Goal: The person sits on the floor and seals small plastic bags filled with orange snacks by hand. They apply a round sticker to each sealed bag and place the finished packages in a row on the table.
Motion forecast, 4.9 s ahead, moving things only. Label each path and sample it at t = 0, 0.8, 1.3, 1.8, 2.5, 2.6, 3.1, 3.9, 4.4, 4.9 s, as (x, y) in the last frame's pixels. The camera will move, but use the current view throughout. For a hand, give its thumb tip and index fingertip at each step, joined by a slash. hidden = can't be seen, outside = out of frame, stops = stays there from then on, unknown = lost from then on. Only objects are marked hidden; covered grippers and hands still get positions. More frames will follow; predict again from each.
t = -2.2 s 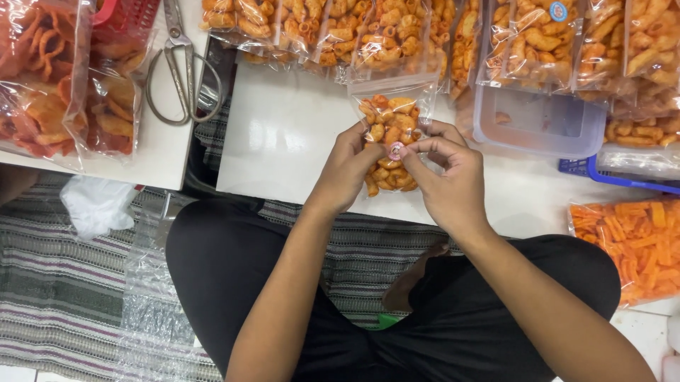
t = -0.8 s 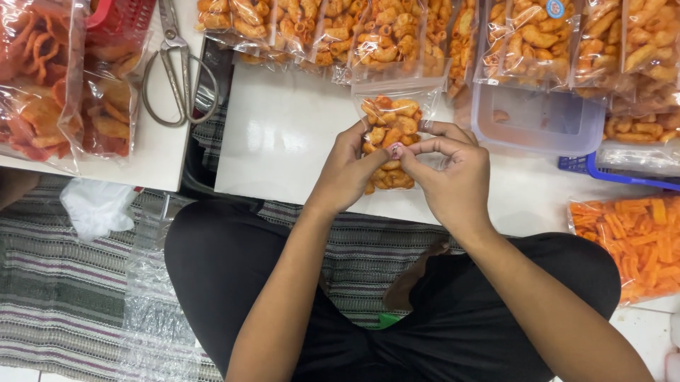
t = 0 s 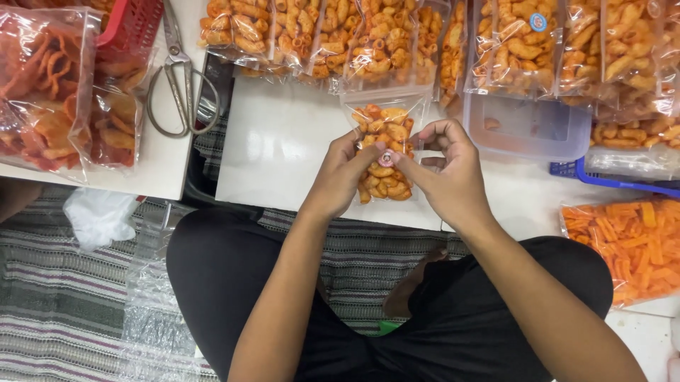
zip bag of orange snacks with pink sticker: (385, 146) (403, 115) (543, 3) (551, 5) (558, 7) (557, 7) (551, 8) stops
zip bag of orange macaroni snacks: (237, 21) (237, 21) (237, 21) (237, 21) (237, 21) (237, 21) (237, 21) (237, 21) outside outside
left hand: (390, 145)/(403, 135) (403, 134)/(388, 114) outside (570, 4)/outside outside outside outside (294, 113)/(292, 121) (291, 135)/(291, 124) (285, 100)/(296, 106)
right hand: (391, 157)/(421, 140) (399, 175)/(449, 98) (636, 45)/(664, 28) (623, 46)/(654, 26) (624, 40)/(651, 19) (620, 40)/(648, 19) (627, 36)/(645, 20) (294, 45)/(287, 27) (238, 57)/outside (262, 5)/outside

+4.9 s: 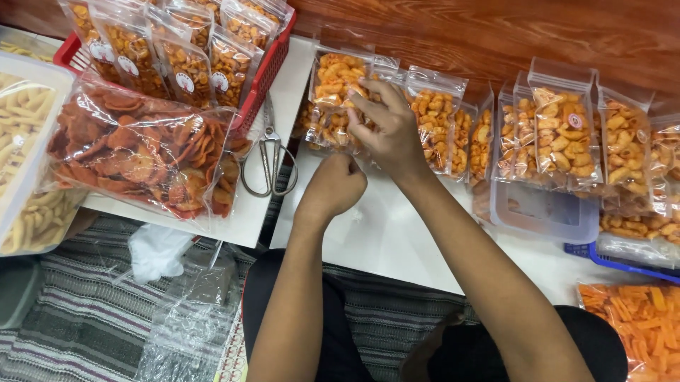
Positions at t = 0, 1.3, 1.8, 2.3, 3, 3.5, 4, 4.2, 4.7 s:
zip bag of orange macaroni snacks: (340, 89) (418, 236) (408, 225) stops
sticker roll with white backing strip: (483, 243) (483, 243) (479, 243) (477, 238) (470, 236) stops
left hand: (355, 177)/(360, 180) (415, 244)/(408, 218) (401, 234)/(382, 214) (467, 247)/(468, 221) (459, 230)/(456, 231) (466, 236)/(462, 237) (472, 236)/(466, 233) (473, 239)/(464, 226) (475, 238)/(466, 225)
right hand: (352, 112)/(347, 96) (496, 219)/(502, 227) (488, 244)/(503, 246) (486, 248)/(486, 241) (485, 239)/(484, 235) (477, 244)/(469, 235) (477, 245)/(471, 239) stops

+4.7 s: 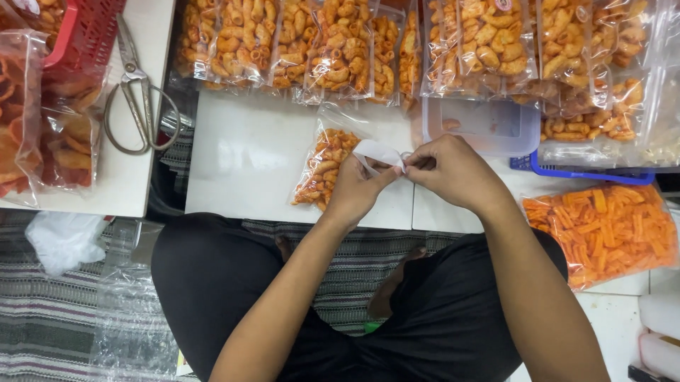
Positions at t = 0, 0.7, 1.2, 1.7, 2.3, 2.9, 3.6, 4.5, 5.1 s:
sticker roll with white backing strip: (402, 163) (403, 164) (403, 165) (407, 163) (410, 163) (418, 174) stops
round purple sticker: hidden hidden hidden hidden (416, 163) (428, 149) (393, 144) (386, 144) (392, 136)
left hand: (404, 167)/(396, 155) (406, 170)/(396, 161) (408, 170)/(400, 169) (413, 170)/(408, 169) (409, 169)/(404, 168) (395, 164)/(394, 149) (377, 135)/(386, 152) (377, 144)/(380, 152) (321, 138)/(304, 130)
right hand: (403, 175)/(401, 171) (408, 173)/(407, 172) (411, 180)/(403, 172) (412, 176)/(409, 171) (415, 169)/(416, 169) (433, 155)/(438, 154) (400, 143)/(404, 152) (397, 152)/(393, 156) (399, 142)/(395, 148)

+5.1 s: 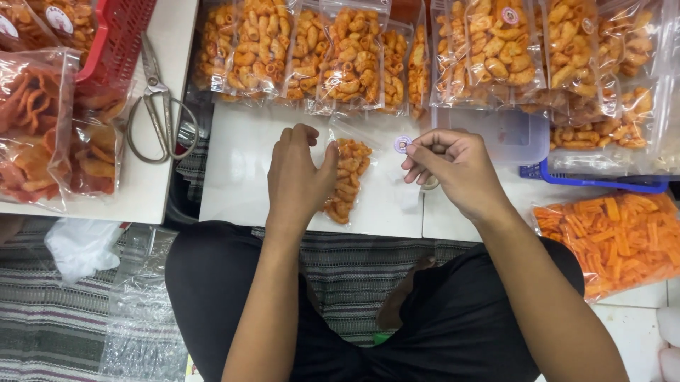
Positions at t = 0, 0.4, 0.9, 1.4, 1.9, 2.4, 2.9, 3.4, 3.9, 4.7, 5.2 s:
zip bag of orange macaroni snacks: (346, 174) (343, 180) (370, 167) (370, 159) (367, 157) (359, 141) (356, 135) (360, 142) (365, 144) (367, 145) (373, 147)
round purple sticker: (403, 144) (403, 147) (437, 134) (407, 151) (405, 140) (404, 137) (372, 154) (376, 155) (376, 157) (378, 159) (380, 161)
left hand: (333, 146)/(316, 139) (354, 191)/(326, 173) (384, 187)/(377, 152) (384, 167)/(380, 147) (393, 176)/(382, 144) (363, 130)/(375, 128) (352, 129)/(372, 129) (357, 134)/(376, 140) (361, 136)/(374, 146) (363, 144)/(375, 146) (376, 162)/(386, 142)
right hand: (409, 150)/(405, 155) (410, 152)/(407, 158) (440, 138)/(438, 140) (412, 156)/(408, 156) (412, 145)/(411, 151) (414, 144)/(411, 148) (381, 160)/(375, 165) (386, 160)/(380, 168) (385, 161)/(380, 169) (382, 164)/(381, 169) (384, 165)/(386, 171)

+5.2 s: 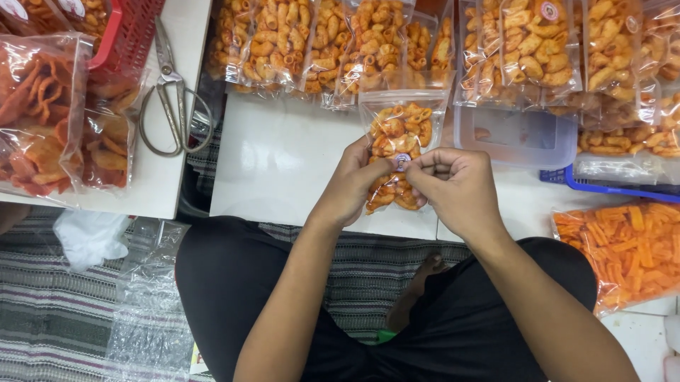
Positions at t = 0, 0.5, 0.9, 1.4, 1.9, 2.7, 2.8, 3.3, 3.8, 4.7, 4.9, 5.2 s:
zip bag of orange macaroni snacks: (399, 151) (400, 151) (400, 151) (395, 147) (398, 152) (503, 168) (516, 166) (531, 145) (538, 144) (530, 147) stops
round purple sticker: (402, 162) (402, 162) (402, 161) (397, 159) (398, 161) (498, 164) (513, 162) (530, 141) (537, 140) (532, 145) (525, 144) (526, 144)
left hand: (398, 164)/(408, 142) (404, 163)/(412, 137) (404, 161)/(412, 135) (396, 162)/(405, 137) (402, 166)/(408, 138) (460, 161)/(446, 145) (480, 157)/(458, 142) (520, 171)/(483, 119) (512, 166)/(477, 126) (509, 182)/(488, 148) (500, 183)/(476, 150) (502, 182)/(479, 147)
right hand: (406, 167)/(407, 173) (405, 166)/(408, 170) (405, 166)/(409, 171) (411, 164)/(421, 168) (417, 166)/(431, 173) (558, 168)/(562, 161) (559, 163)/(565, 162) (570, 147)/(582, 148) (583, 143)/(600, 150) (591, 160)/(589, 156) (586, 162)/(584, 156) (593, 162)/(590, 155)

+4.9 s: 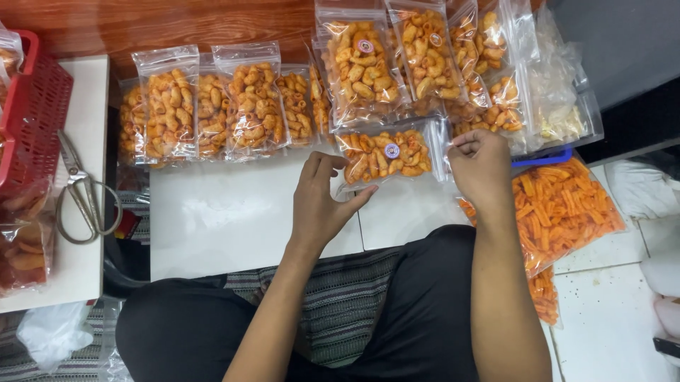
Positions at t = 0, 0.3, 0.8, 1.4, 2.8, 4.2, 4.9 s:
zip bag of orange macaroni snacks: (393, 153) (393, 152) (397, 151) (394, 150) (396, 147) (397, 166) outside
round purple sticker: (392, 151) (392, 150) (400, 148) (394, 147) (397, 145) (396, 161) outside
left hand: (374, 190)/(344, 168) (374, 189)/(345, 165) (381, 188)/(351, 165) (377, 190)/(346, 170) (381, 185)/(349, 155) (376, 202)/(346, 181) (362, 32)/(342, 10)
right hand: (454, 150)/(453, 146) (458, 150)/(456, 144) (462, 147)/(460, 142) (455, 143)/(454, 140) (454, 136)/(457, 134) (446, 148)/(444, 146) outside

